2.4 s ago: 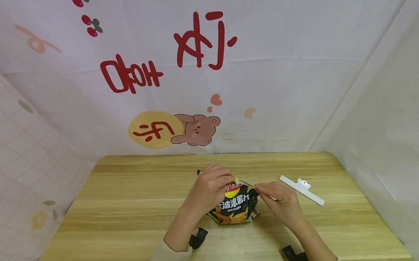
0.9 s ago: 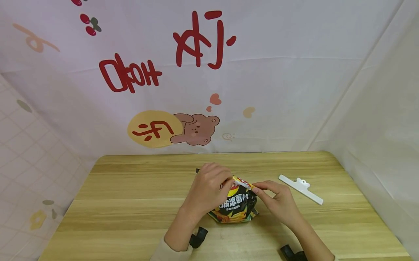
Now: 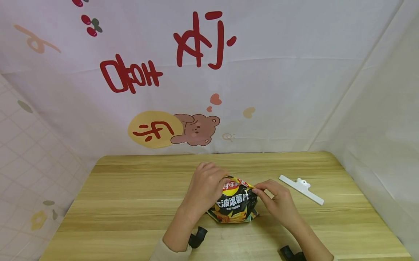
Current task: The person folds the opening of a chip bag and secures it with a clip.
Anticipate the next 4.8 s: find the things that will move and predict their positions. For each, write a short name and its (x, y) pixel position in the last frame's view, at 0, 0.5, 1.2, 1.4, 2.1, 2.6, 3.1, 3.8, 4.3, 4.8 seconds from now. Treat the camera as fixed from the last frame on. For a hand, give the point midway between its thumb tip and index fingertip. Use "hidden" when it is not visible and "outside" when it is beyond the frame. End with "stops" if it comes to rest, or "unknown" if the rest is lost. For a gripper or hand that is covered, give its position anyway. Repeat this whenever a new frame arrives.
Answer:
white plastic bag clip: (302, 188) (302, 188) (302, 188) (302, 188) (302, 188) (301, 189) (298, 189) (293, 188) (288, 189) (281, 191)
right hand: (254, 191) (254, 192) (269, 186) (279, 183) (293, 179) (298, 186) (299, 188) (299, 189) (294, 190) (287, 190)

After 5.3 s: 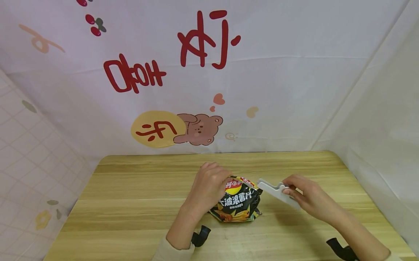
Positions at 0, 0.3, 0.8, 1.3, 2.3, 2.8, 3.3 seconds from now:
white plastic bag clip: (280, 194) (275, 193) (266, 190) (259, 187) (253, 183) (251, 182) (247, 181)
right hand: (283, 192) (279, 191) (271, 188) (264, 185) (259, 180) (260, 180) (255, 179)

